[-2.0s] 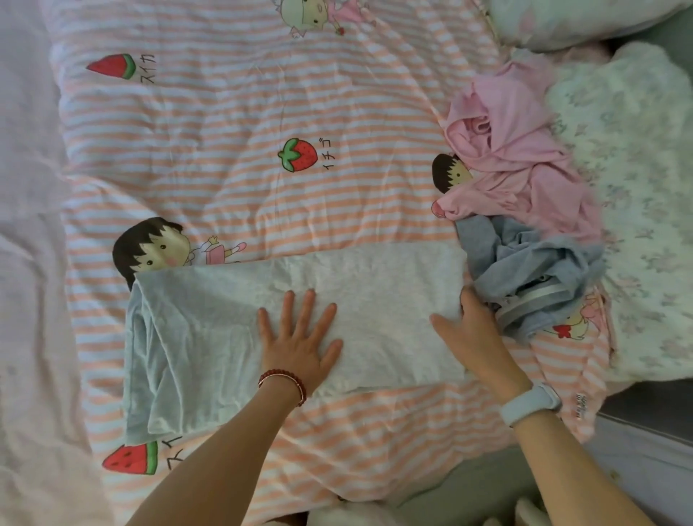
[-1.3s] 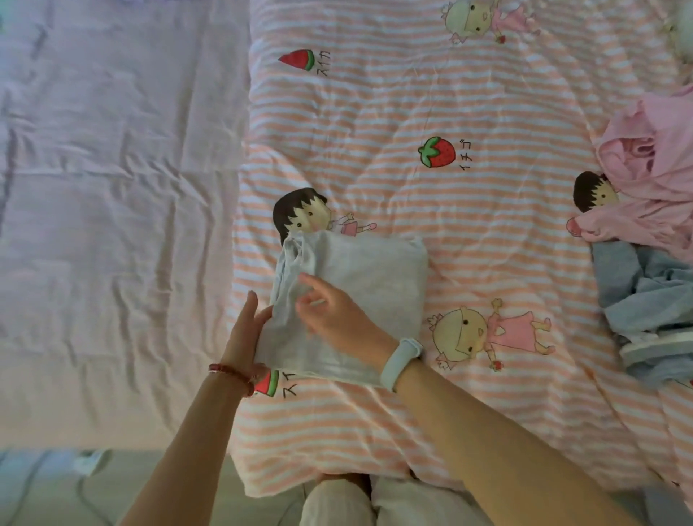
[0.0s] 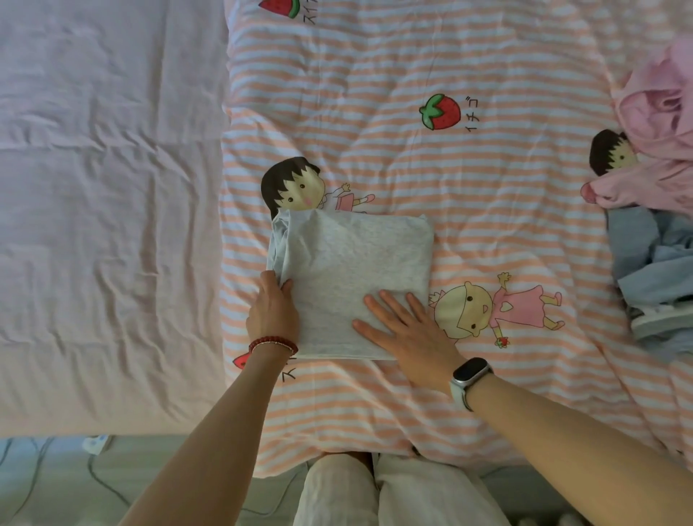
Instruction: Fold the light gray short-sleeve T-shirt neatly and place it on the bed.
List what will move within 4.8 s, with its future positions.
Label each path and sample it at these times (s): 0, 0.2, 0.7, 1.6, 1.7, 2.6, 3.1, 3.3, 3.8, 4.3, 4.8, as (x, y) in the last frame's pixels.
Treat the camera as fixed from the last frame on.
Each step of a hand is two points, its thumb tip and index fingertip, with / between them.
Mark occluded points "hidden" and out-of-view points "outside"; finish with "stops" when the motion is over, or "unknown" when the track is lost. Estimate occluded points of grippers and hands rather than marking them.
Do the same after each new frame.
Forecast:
light gray T-shirt: (349, 284) (349, 286) (349, 284) (349, 288) (349, 288) outside outside outside outside outside outside
left hand: (282, 277)/(275, 287) (287, 274)/(268, 263) (321, 246)/(301, 212) (290, 268)/(264, 270) (301, 270)/(276, 269) outside outside outside outside outside outside
right hand: (400, 340)/(355, 316) (384, 339)/(368, 306) (376, 257)/(381, 222) (408, 287)/(414, 280) (409, 280)/(412, 281) (112, 490)/(112, 466) outside outside outside outside outside

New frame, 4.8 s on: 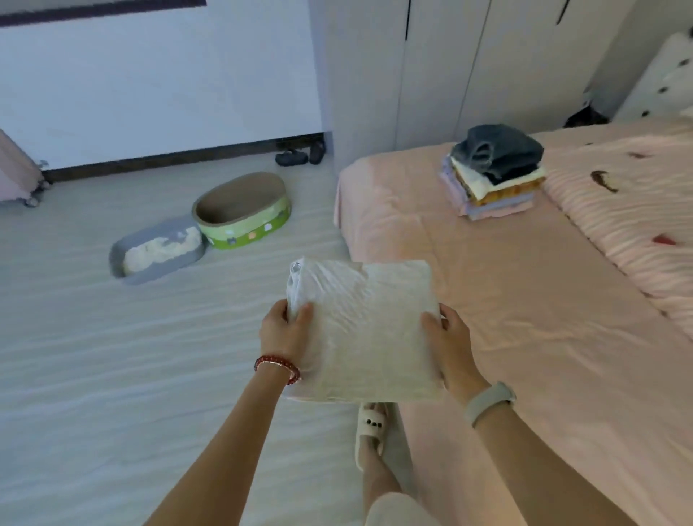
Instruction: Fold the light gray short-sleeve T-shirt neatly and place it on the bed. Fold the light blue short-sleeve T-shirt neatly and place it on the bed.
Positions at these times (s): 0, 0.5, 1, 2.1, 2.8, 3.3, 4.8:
light gray T-shirt: (364, 331) (441, 165) (495, 101) (502, 143) stops
left hand: (307, 303)/(296, 326) (408, 135)/(405, 145) (485, 77)/(483, 83) (495, 126)/(487, 130) (507, 141)/(519, 132) (510, 118)/(520, 111) outside
right hand: (421, 320)/(420, 308) (484, 175)/(488, 169) (522, 113)/(536, 111) (524, 155)/(535, 147) (514, 149)/(532, 143) (532, 140)/(543, 136) unknown

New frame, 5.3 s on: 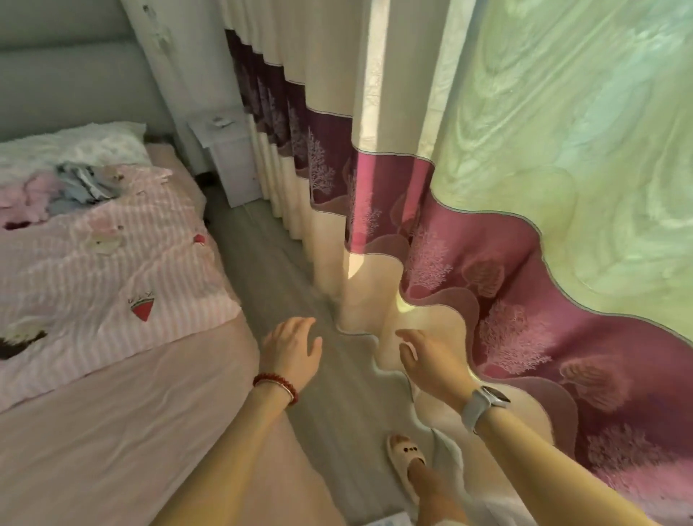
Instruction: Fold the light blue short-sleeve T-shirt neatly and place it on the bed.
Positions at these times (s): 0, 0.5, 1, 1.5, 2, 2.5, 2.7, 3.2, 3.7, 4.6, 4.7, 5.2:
light blue dog-print T-shirt: (82, 187) (82, 187) (82, 187) (82, 187) (78, 185) (45, 162) (23, 166) outside (5, 156) (76, 272) (68, 266) (86, 273)
left hand: (318, 337)/(313, 318) (280, 247)/(271, 241) (142, 207)/(131, 205) (65, 193)/(57, 197) (63, 184)/(45, 192) outside outside outside outside (81, 296)/(95, 293) (74, 292)/(89, 290) (128, 286)/(136, 291)
right hand: (403, 347)/(394, 332) (342, 230)/(341, 237) (206, 182)/(203, 184) (120, 161)/(115, 166) (61, 167)/(69, 170) (24, 150)/(22, 154) (44, 168)/(20, 167) outside outside (109, 230)/(114, 234) (99, 219)/(100, 226) (134, 225)/(133, 229)

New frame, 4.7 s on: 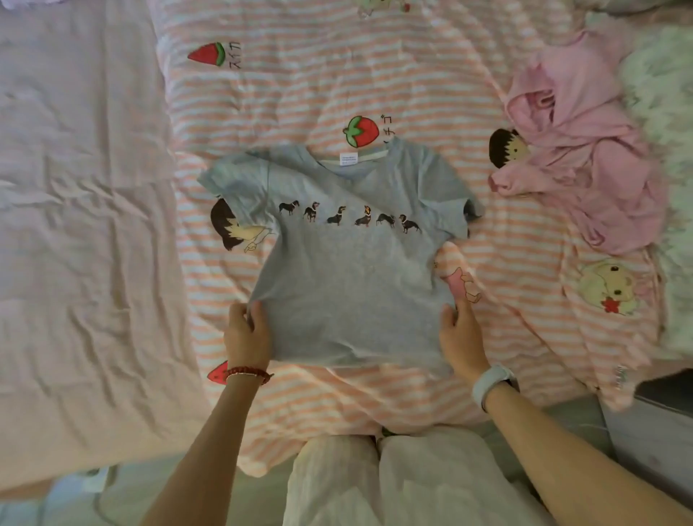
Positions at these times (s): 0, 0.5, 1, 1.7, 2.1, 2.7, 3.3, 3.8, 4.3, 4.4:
light blue dog-print T-shirt: (351, 258) (349, 273) (349, 275) (346, 280) (348, 278) (353, 284) (347, 288) (352, 282) (357, 275) (357, 273)
left hand: (252, 300)/(255, 317) (280, 351)/(273, 358) (301, 345)/(284, 309) (424, 281)/(409, 232) (462, 274)/(449, 229) (338, 247)/(326, 229) (242, 196)/(239, 196) (314, 204)/(305, 171) (301, 171)/(286, 140) (302, 167)/(291, 159)
right hand: (443, 304)/(436, 298) (430, 352)/(423, 346) (456, 326)/(460, 318) (460, 207)/(465, 213) (506, 165)/(501, 166) (386, 205)/(385, 191) (365, 226)/(374, 199) (370, 209)/(379, 177) (397, 172)/(403, 131) (398, 169)/(402, 149)

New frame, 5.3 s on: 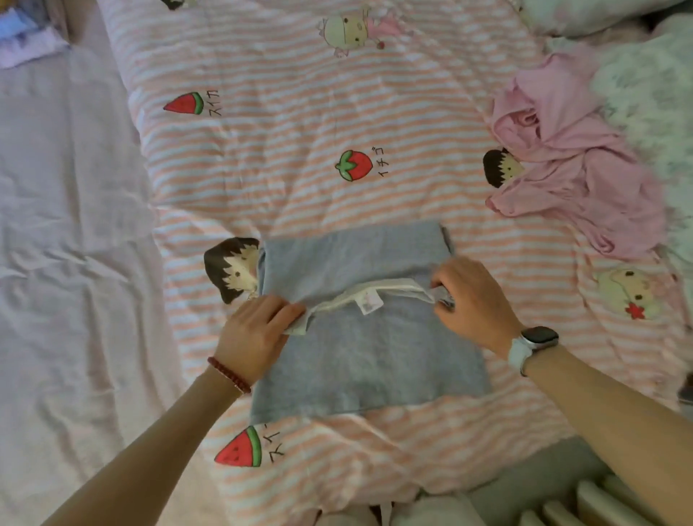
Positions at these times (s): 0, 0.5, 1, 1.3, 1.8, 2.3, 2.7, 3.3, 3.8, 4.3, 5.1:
light blue dog-print T-shirt: (363, 323) (365, 334) (364, 336) (371, 336) (359, 331) (310, 343) (313, 347) (346, 337) (352, 331) (366, 320) outside
left hand: (298, 311)/(299, 301) (317, 450)/(319, 414) (331, 300)/(321, 268) (338, 307)/(324, 269) (383, 359)/(379, 322) (245, 319)/(279, 325) (272, 335)/(266, 331) (303, 308)/(303, 308) (305, 341)/(288, 352) (300, 316)/(299, 323) outside
right hand: (442, 295)/(442, 286) (447, 414)/(446, 395) (392, 298)/(387, 267) (440, 287)/(455, 260) (432, 312)/(441, 308) (285, 339)/(288, 294) (315, 302)/(305, 275) (368, 277)/(369, 285) (388, 270)/(393, 281) (415, 276)/(411, 274) (222, 518)/(214, 492)

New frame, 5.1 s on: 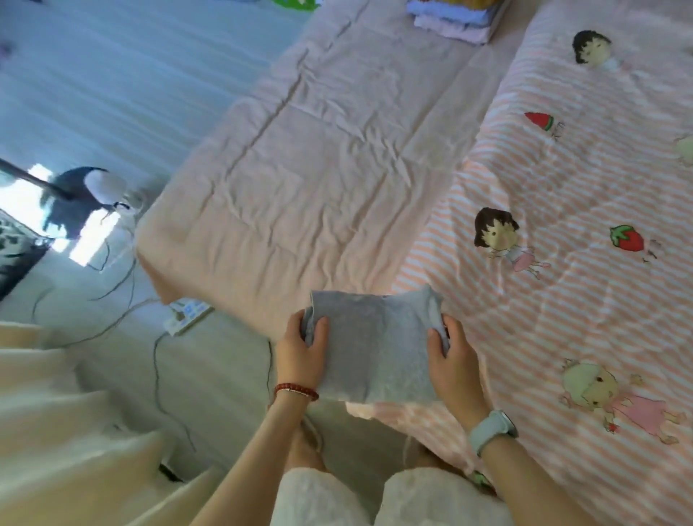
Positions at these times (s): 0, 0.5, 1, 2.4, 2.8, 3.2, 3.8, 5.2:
light blue dog-print T-shirt: (376, 345) (13, 314) outside outside outside outside outside outside
left hand: (327, 316)/(321, 310) outside outside outside outside outside outside outside
right hand: (436, 329)/(434, 316) (99, 269)/(104, 257) outside outside outside outside outside outside

